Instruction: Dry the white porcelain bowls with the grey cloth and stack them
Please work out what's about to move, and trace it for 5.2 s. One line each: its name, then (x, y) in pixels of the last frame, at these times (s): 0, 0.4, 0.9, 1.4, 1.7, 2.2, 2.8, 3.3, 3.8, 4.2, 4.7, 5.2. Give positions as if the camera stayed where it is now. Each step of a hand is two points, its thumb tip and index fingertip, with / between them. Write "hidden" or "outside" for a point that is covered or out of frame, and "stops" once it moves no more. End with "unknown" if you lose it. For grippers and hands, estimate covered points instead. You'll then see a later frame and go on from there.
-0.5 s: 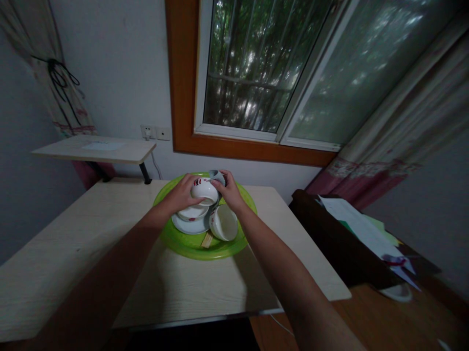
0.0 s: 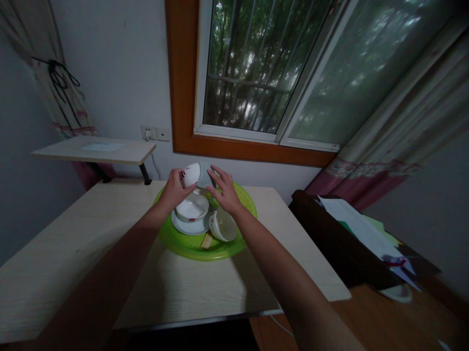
white porcelain bowl with red pattern: (191, 176) (195, 179) (201, 187) (203, 190) (202, 191) (203, 192) (203, 189) (204, 191) (205, 189) (204, 190) (204, 189) (201, 186)
grey cloth: (214, 193) (209, 180) (206, 186) (216, 186) (211, 189) (213, 189) (216, 186) (217, 186) (220, 186) (218, 187) (220, 190) (216, 185)
left hand: (194, 184)/(186, 172) (198, 190)/(190, 174) (199, 197)/(199, 183) (200, 200)/(202, 184) (199, 200)/(201, 185) (199, 201)/(202, 186) (199, 198)/(199, 181) (200, 199)/(200, 182) (200, 198)/(199, 181) (200, 198)/(198, 180) (201, 198)/(202, 179) (200, 194)/(195, 177)
right hand: (207, 187)/(206, 171) (213, 181)/(210, 170) (206, 187)/(204, 178) (216, 179)/(213, 181) (207, 187)/(209, 185) (210, 183)/(210, 190) (212, 182)/(212, 181) (214, 182)/(214, 186) (219, 177)/(218, 184) (214, 183)/(215, 186) (218, 179)/(216, 185) (213, 185)/(213, 176)

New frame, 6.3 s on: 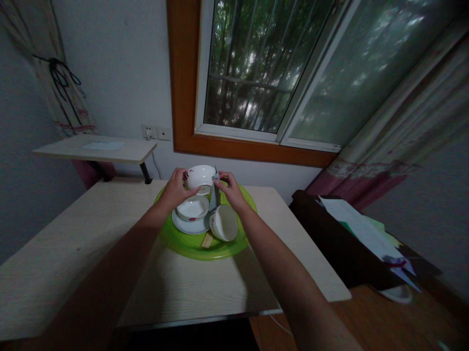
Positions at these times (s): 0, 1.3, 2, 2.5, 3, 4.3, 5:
right hand: (217, 181)/(220, 179) (212, 184)/(214, 182) (214, 185)/(217, 174) (211, 188)/(218, 172) (213, 185)/(220, 168) stops

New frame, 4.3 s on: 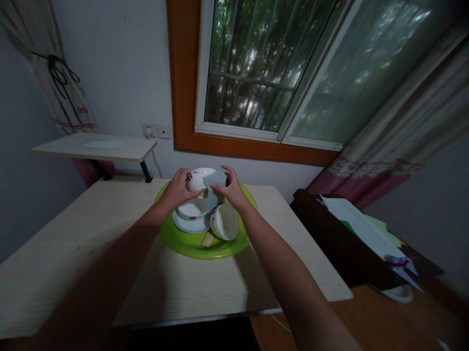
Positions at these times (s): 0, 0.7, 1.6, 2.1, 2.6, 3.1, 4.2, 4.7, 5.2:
grey cloth: (215, 186) (217, 188) (211, 192) (211, 192) (217, 188) (216, 191) (219, 194) stops
left hand: (201, 190)/(194, 175) (197, 185)/(187, 168) (199, 195)/(197, 176) (200, 194)/(197, 176) (198, 187)/(189, 170) (199, 186)/(188, 169) (203, 192)/(198, 172) (204, 196)/(203, 176) (204, 197)/(203, 178)
right hand: (211, 186)/(222, 167) (215, 183)/(223, 166) (208, 192)/(217, 171) (207, 192)/(217, 169) (217, 183)/(225, 164) (219, 179)/(223, 174) (222, 178)/(221, 178) (219, 180)/(217, 182) (220, 177)/(225, 177)

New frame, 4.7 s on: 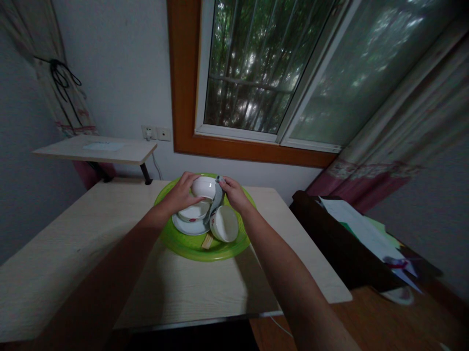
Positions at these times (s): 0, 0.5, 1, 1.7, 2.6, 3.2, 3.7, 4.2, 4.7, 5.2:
left hand: (204, 198)/(203, 178) (203, 199)/(203, 180) (204, 197)/(200, 178) (201, 191)/(194, 174) (203, 196)/(199, 178) (198, 189)/(190, 175) (201, 192)/(193, 177) (199, 191)/(190, 175) (199, 189)/(189, 173) (201, 194)/(193, 178)
right hand: (219, 182)/(216, 184) (220, 179)/(225, 179) (216, 184)/(216, 184) (223, 177)/(217, 176) (220, 179)/(219, 181) (218, 185)/(218, 173) (213, 186)/(217, 174) (214, 186)/(217, 174) (215, 186)/(216, 172) (212, 188)/(216, 175)

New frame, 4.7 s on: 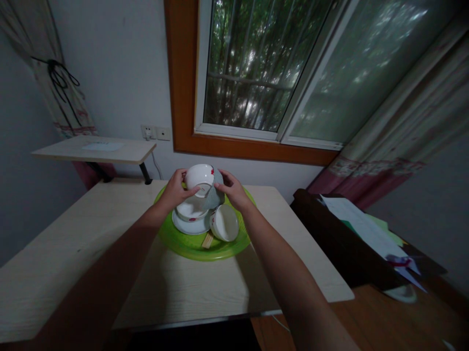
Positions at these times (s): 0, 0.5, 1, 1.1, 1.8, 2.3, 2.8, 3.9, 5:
left hand: (198, 188)/(189, 173) (201, 193)/(193, 177) (198, 188)/(188, 172) (198, 188)/(188, 172) (201, 192)/(192, 176) (200, 192)/(191, 175) (200, 190)/(189, 173) (202, 195)/(197, 176) (196, 194)/(198, 178)
right hand: (215, 185)/(216, 171) (211, 187)/(215, 174) (214, 185)/(218, 167) (215, 186)/(219, 167) (212, 187)/(219, 168) (212, 188)/(220, 168) (213, 186)/(221, 166) (221, 178)/(218, 180) (214, 189)/(214, 188)

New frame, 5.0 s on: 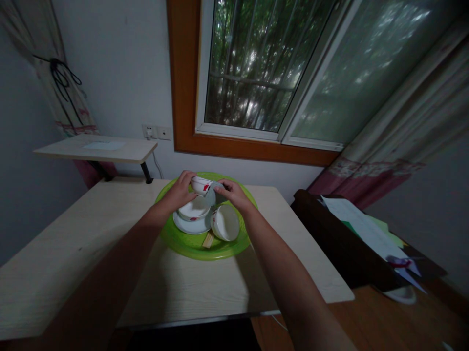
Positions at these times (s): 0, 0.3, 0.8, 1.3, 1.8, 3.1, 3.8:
white porcelain bowl with red pattern: (202, 186) (201, 185) (203, 177) (199, 184) (196, 183) (200, 190) (208, 188)
grey cloth: (213, 192) (212, 192) (205, 183) (198, 189) (200, 187) (223, 180) (222, 197)
left hand: (196, 193)/(199, 177) (196, 193)/(199, 177) (188, 176)/(194, 178) (190, 177)/(190, 177) (185, 176)/(185, 173) (190, 179)/(191, 177) (195, 180)/(196, 177)
right hand: (215, 188)/(215, 188) (213, 188)/(214, 189) (203, 195)/(203, 192) (198, 206)/(198, 202) (199, 203)/(202, 198) (223, 177)/(223, 176) (221, 183)/(221, 184)

